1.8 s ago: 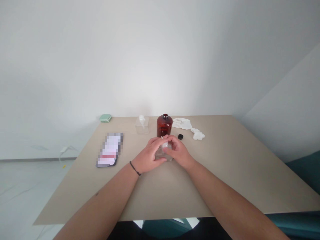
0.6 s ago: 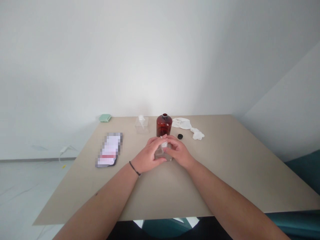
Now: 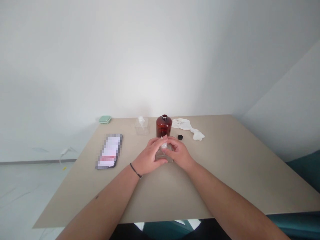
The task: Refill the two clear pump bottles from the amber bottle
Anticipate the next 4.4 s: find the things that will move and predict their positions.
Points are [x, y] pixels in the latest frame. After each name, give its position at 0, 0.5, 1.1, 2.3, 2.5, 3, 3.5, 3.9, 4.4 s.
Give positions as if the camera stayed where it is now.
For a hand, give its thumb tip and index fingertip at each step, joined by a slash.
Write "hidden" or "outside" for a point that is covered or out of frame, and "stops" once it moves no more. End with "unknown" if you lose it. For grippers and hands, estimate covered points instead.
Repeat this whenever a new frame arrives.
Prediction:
clear square pump bottle: [163, 153] [164, 154] [164, 154] [163, 148] [162, 151] [166, 159] [162, 148] [158, 142] [153, 138]
small crumpled white tissue: [198, 135] [198, 135] [198, 135] [173, 144] [174, 145] [174, 149] [169, 151] [169, 149] [161, 147]
left hand: [166, 159]/[169, 138] [167, 161]/[170, 141] [167, 160]/[169, 138] [165, 156]/[160, 137] [161, 155]/[160, 134] [161, 161]/[161, 132] [166, 154]/[153, 130] [164, 148]/[148, 129] [158, 143]/[148, 130]
right hand: [162, 148]/[161, 143] [162, 150]/[160, 145] [160, 149]/[163, 147] [174, 147]/[167, 141] [178, 147]/[168, 141] [181, 140]/[164, 140] [171, 147]/[163, 139] [165, 151]/[163, 137] [162, 156]/[157, 139]

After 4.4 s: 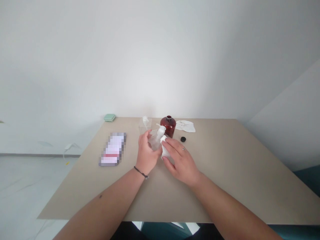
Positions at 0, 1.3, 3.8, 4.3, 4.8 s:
clear square pump bottle: [157, 139] [167, 150] [164, 147] [164, 153] [164, 152]
small crumpled white tissue: [165, 148] [178, 146] [173, 141] [176, 151] [172, 152]
left hand: [161, 144]/[152, 130] [161, 151]/[163, 134] [168, 154]/[158, 132] unknown
right hand: [165, 157]/[161, 140] [186, 143]/[169, 136] [176, 149]/[171, 132] [180, 136]/[162, 140] [168, 142]/[159, 142]

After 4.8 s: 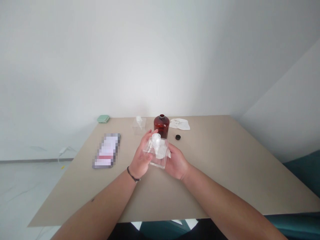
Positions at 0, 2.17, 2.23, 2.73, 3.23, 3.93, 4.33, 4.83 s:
clear square pump bottle: [157, 151] [150, 140] [150, 140] [151, 148] [144, 136] [126, 98] [120, 120] [129, 125]
small crumpled white tissue: [165, 150] [190, 136] stops
left hand: [151, 153]/[153, 133] [149, 143]/[144, 129] [149, 143]/[145, 129] [148, 149]/[151, 133] unknown
right hand: [161, 140]/[152, 140] [191, 128]/[191, 130] [192, 128]/[192, 129] [161, 135]/[152, 132] [150, 126]/[147, 126] [126, 90]/[131, 87] [119, 113]/[122, 109] [127, 121]/[130, 116]

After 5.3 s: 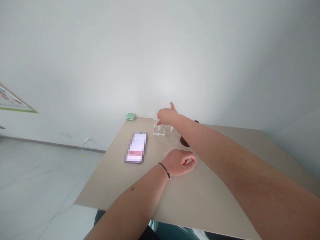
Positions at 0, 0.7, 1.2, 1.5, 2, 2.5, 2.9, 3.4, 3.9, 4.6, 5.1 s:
amber bottle: [184, 141] [184, 141] [184, 141] [184, 141] [190, 135] [182, 137] [199, 153] [201, 156] [197, 153] [204, 159] [207, 166]
small crumpled white tissue: [222, 148] [222, 148] [218, 145] [216, 141] [204, 143] [203, 151] [224, 150] [220, 144] [222, 141] [222, 146] [226, 158]
left hand: [194, 163]/[194, 166] [188, 154]/[190, 154] [180, 146]/[178, 140] [183, 145]/[179, 135] [188, 146]/[182, 132] [189, 147]/[176, 129] [200, 166]/[196, 141] [203, 170]/[200, 145] [203, 163]/[194, 139] [205, 174]/[201, 146] [210, 179]/[208, 152]
right hand: [158, 124]/[159, 120] [223, 122]/[221, 122] [218, 148]/[214, 143] [214, 144]/[208, 134] [201, 143]/[195, 133] [198, 148]/[193, 138] [217, 141]/[210, 140] [222, 149]/[215, 151] [218, 150]/[213, 143] [229, 146]/[219, 144] [229, 151]/[232, 152]

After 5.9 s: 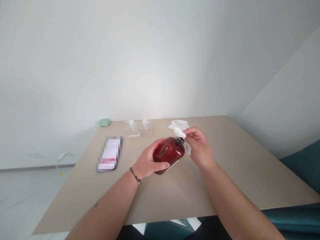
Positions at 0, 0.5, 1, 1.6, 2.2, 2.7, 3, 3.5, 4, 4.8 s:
clear square pump bottle: [146, 128] [146, 128] [146, 128] [146, 128] [146, 128] [146, 128] [146, 128] [146, 128] [145, 128] [162, 149]
amber bottle: [169, 153] [166, 145] [160, 140] [161, 141] [170, 133] [162, 120] [161, 121] stops
small crumpled white tissue: [182, 137] [183, 142] [189, 138] [194, 135] stops
left hand: [170, 164]/[169, 140] [168, 156]/[163, 135] [163, 149]/[154, 131] [167, 152]/[151, 131] [167, 150]/[152, 130] [162, 152]/[164, 145] [163, 153]/[166, 146] [163, 152]/[165, 146] [161, 150]/[164, 146] [165, 158]/[160, 138]
right hand: [183, 134]/[184, 134] [179, 134]/[180, 128] unknown

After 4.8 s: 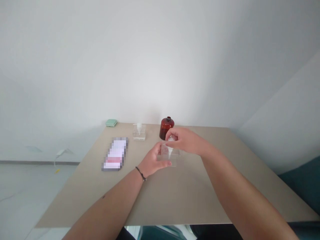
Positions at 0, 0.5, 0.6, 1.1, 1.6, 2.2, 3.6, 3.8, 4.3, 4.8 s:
left hand: [171, 162]/[166, 142] [172, 162]/[166, 142] [172, 164]/[166, 142] [169, 163]/[172, 146] [169, 164]/[168, 143] [169, 165]/[168, 142] [168, 164]/[172, 144] [168, 164]/[172, 143] stops
right hand: [169, 141]/[169, 141] [170, 150]/[170, 144] [169, 150]/[170, 146] [169, 151]/[168, 148] [167, 150]/[168, 148] [173, 147]/[167, 146] [168, 151]/[168, 146] [170, 150]/[168, 147] [171, 149]/[168, 147] [171, 150]/[170, 146]

